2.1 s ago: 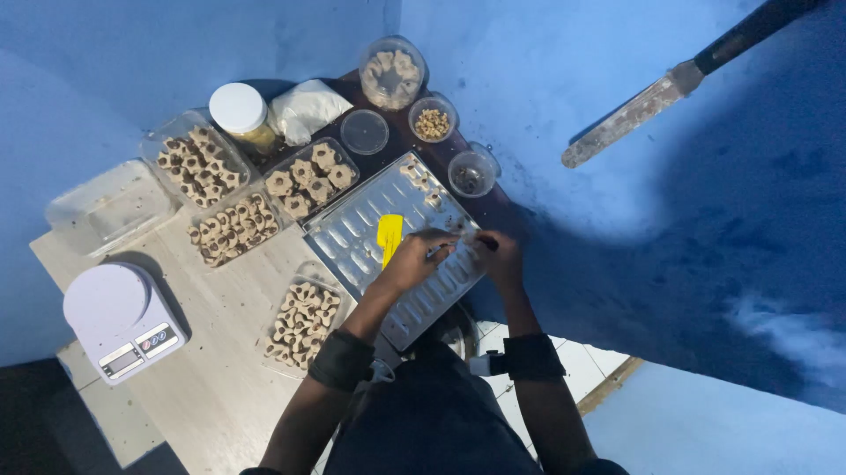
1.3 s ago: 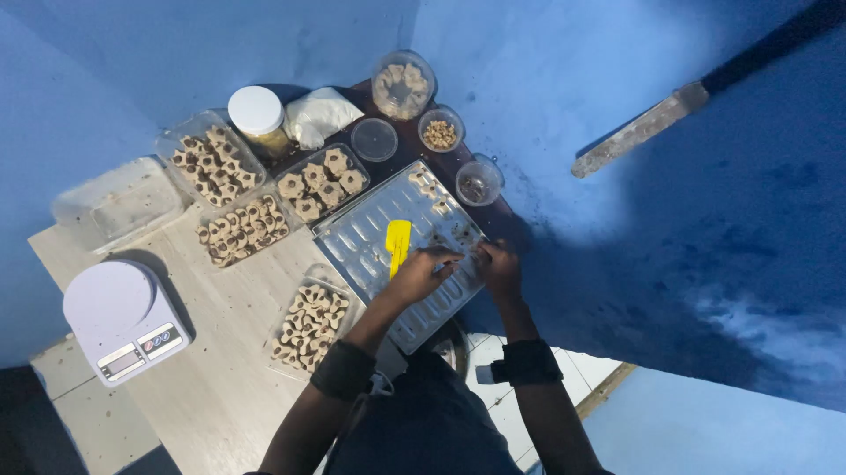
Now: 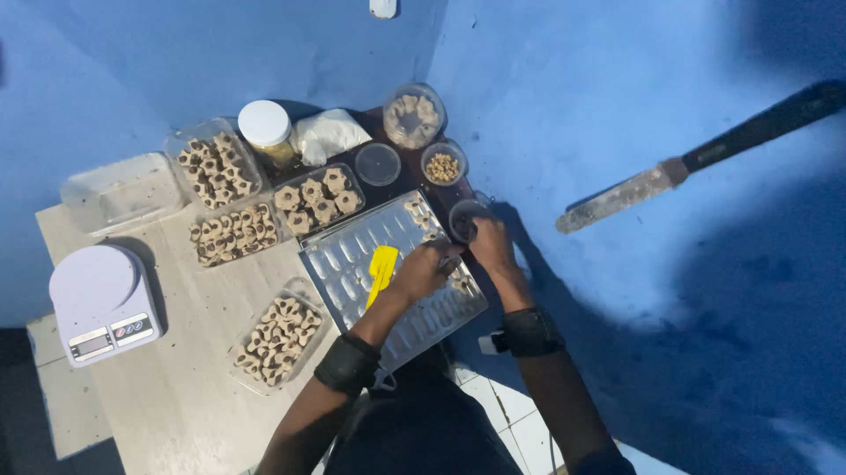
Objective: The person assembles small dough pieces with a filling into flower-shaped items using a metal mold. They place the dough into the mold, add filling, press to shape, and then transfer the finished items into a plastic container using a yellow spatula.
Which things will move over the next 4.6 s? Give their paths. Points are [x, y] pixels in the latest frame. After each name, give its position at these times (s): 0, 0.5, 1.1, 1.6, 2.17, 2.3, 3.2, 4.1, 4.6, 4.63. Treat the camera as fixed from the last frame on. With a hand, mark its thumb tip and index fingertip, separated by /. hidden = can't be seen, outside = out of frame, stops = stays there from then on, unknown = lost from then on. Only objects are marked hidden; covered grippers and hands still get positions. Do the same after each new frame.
left hand: [455, 264]/[462, 250] [470, 257]/[474, 240] [482, 255]/[483, 243] [484, 260]/[485, 245] [483, 236]/[484, 220] [485, 234]/[485, 219] [494, 221]/[494, 213] [459, 210]/[458, 205] [455, 226]/[453, 222] [455, 228]/[456, 223]
right hand: [477, 232]/[473, 218] [473, 221]/[473, 215] [462, 217]/[463, 218] [465, 228]/[469, 224] [479, 217]/[480, 212] [481, 219]/[481, 213] [489, 214]/[483, 221] [499, 220]/[499, 217] [480, 248]/[478, 240] [477, 250]/[475, 243]

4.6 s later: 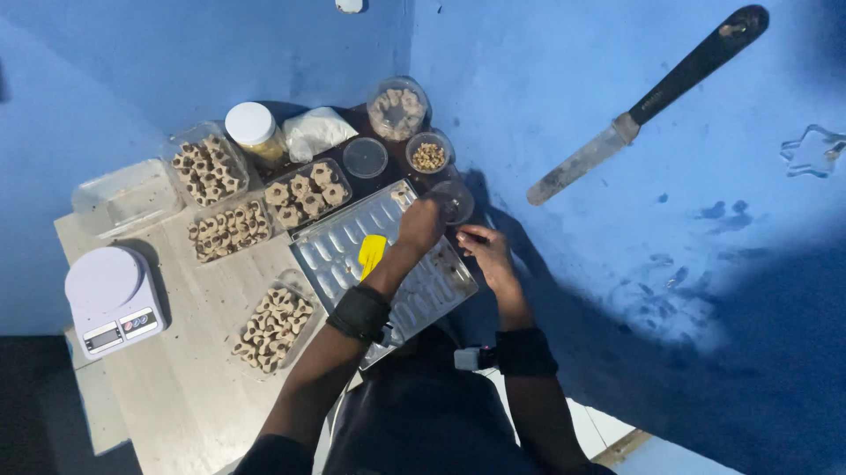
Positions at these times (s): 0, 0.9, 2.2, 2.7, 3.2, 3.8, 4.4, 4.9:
yellow spatula: [369, 263] [369, 263] [369, 263] [378, 276] [384, 286] [396, 290] [356, 302] [276, 315]
flower-shaped filled cookie: hidden [399, 271] hidden [408, 270] [414, 268] [415, 271] [361, 280] [277, 293]
left hand: [437, 217]/[438, 212] [442, 293]/[448, 284] [422, 291]/[426, 281] [384, 292]/[365, 276] [372, 295]/[373, 293] [385, 289]/[387, 296] [342, 313]/[344, 308] [253, 333]/[256, 324]
right hand: [460, 236]/[459, 230] [457, 297]/[456, 293] [465, 286]/[473, 287] [415, 268]/[419, 261] [418, 265]/[421, 259] [421, 273]/[415, 262] [367, 284]/[363, 271] [286, 296]/[282, 283]

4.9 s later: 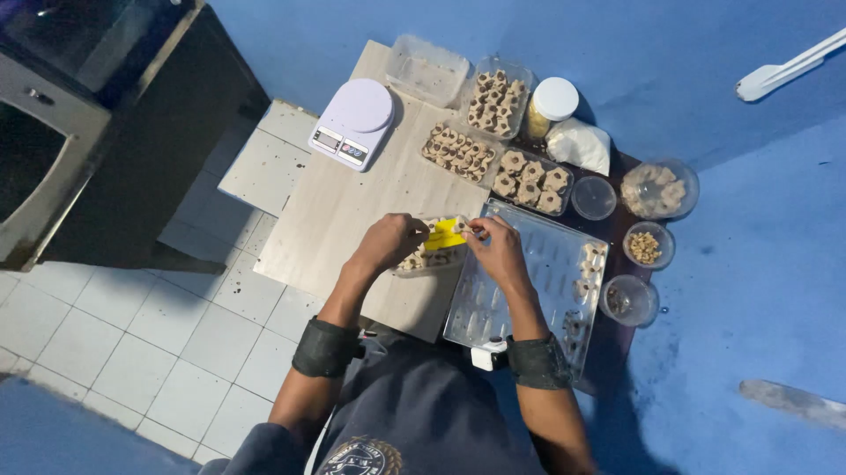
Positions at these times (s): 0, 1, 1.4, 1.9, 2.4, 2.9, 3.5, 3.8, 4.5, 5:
yellow spatula: [434, 236] [411, 195] [410, 192] [417, 200] [389, 198] [391, 206] [399, 203] [406, 204] [488, 242] [532, 300]
flower-shaped filled cookie: [461, 227] [445, 196] [449, 200] [451, 203] [441, 231] [434, 234] [433, 237] hidden hidden hidden
left hand: [420, 237]/[425, 232] [400, 191]/[405, 190] [398, 189]/[404, 187] [407, 197]/[411, 196] [376, 197]/[381, 194] [379, 205]/[383, 201] [387, 200]/[391, 198] [390, 203]/[396, 198] [464, 240]/[474, 235] [516, 301]/[525, 293]
right hand: [464, 236]/[470, 224] [445, 206]/[454, 200] [449, 209]/[458, 204] [451, 212]/[459, 206] [441, 235]/[448, 228] [431, 245]/[435, 234] [431, 245]/[431, 240] [424, 248]/[425, 239] [506, 272]/[510, 268] [584, 329]/[585, 322]

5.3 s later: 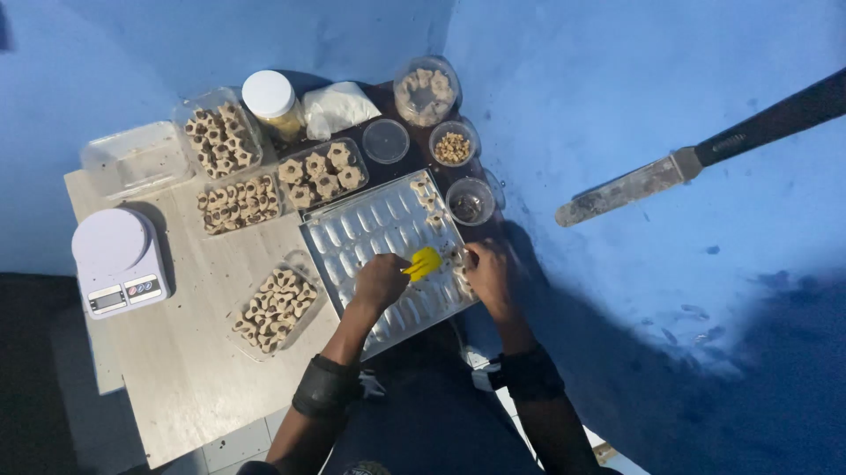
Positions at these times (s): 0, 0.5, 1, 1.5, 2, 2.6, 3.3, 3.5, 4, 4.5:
yellow spatula: [414, 269] [427, 264] [429, 270] [395, 278] [308, 297] [202, 299] [230, 289] [239, 288] [236, 293] [301, 280]
flower-shaped filled cookie: [463, 257] [461, 252] [461, 257] [424, 258] [331, 270] [279, 284] [291, 290] hidden hidden hidden
left hand: [405, 274]/[410, 264] [416, 270]/[422, 260] [422, 279]/[425, 264] [391, 291]/[392, 273] [301, 312]/[301, 294] [192, 318]/[193, 299] [219, 306]/[223, 285] [224, 308]/[231, 285] [222, 312]/[227, 290] [290, 300]/[290, 280]
right hand: [469, 257]/[466, 246] [466, 256]/[464, 240] [457, 263]/[457, 244] [423, 268]/[421, 247] [338, 278]/[329, 262] [286, 291]/[277, 277] [297, 296]/[295, 287] [296, 296]/[296, 288] [300, 294]/[302, 290] [359, 273]/[361, 268]

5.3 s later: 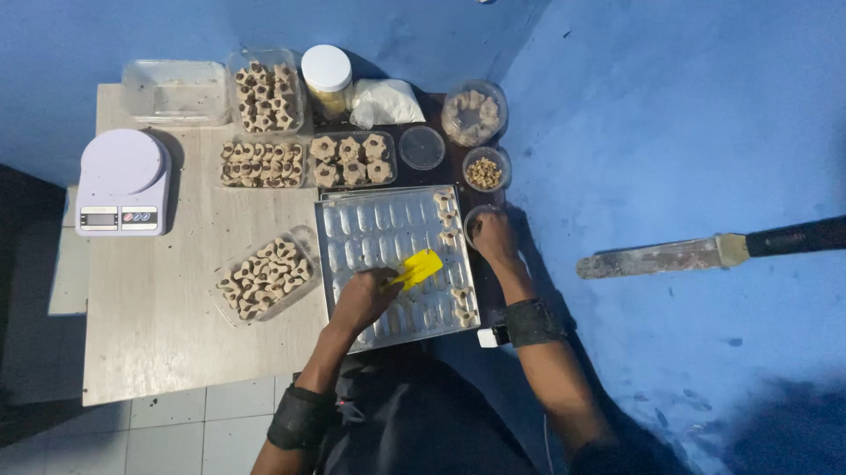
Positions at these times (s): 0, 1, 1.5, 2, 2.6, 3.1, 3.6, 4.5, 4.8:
yellow spatula: [407, 274] [422, 295] [434, 299] [401, 297] [285, 298] [231, 276] [220, 254] [220, 249] [227, 250]
flower-shaped filled cookie: [460, 296] [460, 296] [465, 295] [431, 282] [321, 272] [288, 247] [287, 254] [292, 264] [294, 265]
left hand: [399, 286]/[396, 275] [417, 299]/[415, 293] [427, 304]/[426, 293] [391, 307]/[393, 294] [276, 313]/[276, 301] [222, 291]/[222, 279] [203, 266]/[208, 254] [203, 261]/[208, 251] [209, 264]/[214, 251]
right hand: [476, 227]/[476, 223] [479, 272]/[481, 268] [470, 296]/[466, 288] [431, 297]/[431, 274] [321, 281]/[314, 257] [290, 254]/[282, 235] [291, 263]/[273, 251] [289, 269]/[284, 264] [290, 272]/[286, 265]

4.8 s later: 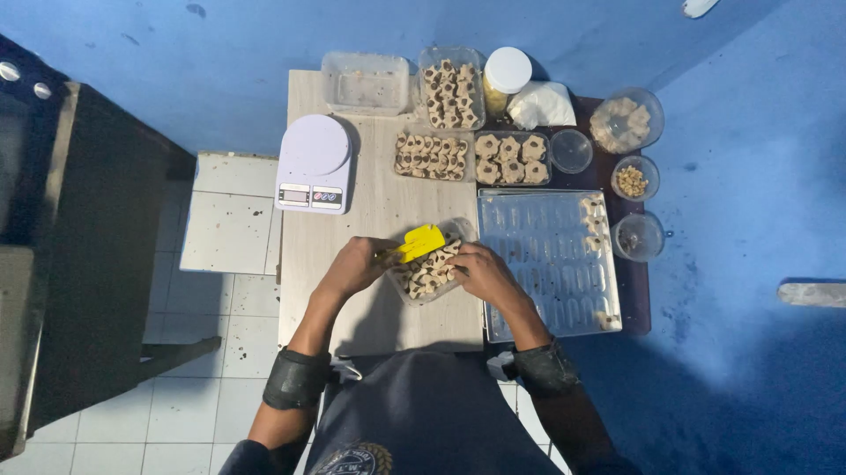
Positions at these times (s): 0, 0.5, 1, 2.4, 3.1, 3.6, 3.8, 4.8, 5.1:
yellow spatula: [410, 247] [409, 249] [428, 257] [582, 312] [539, 292] [453, 271] [418, 255] stops
flower-shaped filled cookie: [607, 319] [607, 319] [607, 319] [602, 314] [572, 288] [485, 258] [464, 256] [440, 273] [436, 275]
left hand: [396, 258]/[396, 246] [394, 260]/[395, 249] [413, 268]/[415, 256] [577, 312]/[578, 306] [529, 303]/[533, 289] [447, 282]/[448, 265] [412, 267]/[411, 254] [401, 261]/[406, 247] [402, 263]/[408, 251]
right hand: [454, 272]/[449, 265] [454, 271]/[454, 267] [469, 271]/[470, 265] [621, 308]/[611, 298] [569, 298]/[565, 281] [487, 268]/[488, 257] [468, 262]/[470, 253] [438, 278]/[449, 274] [435, 280]/[447, 274]

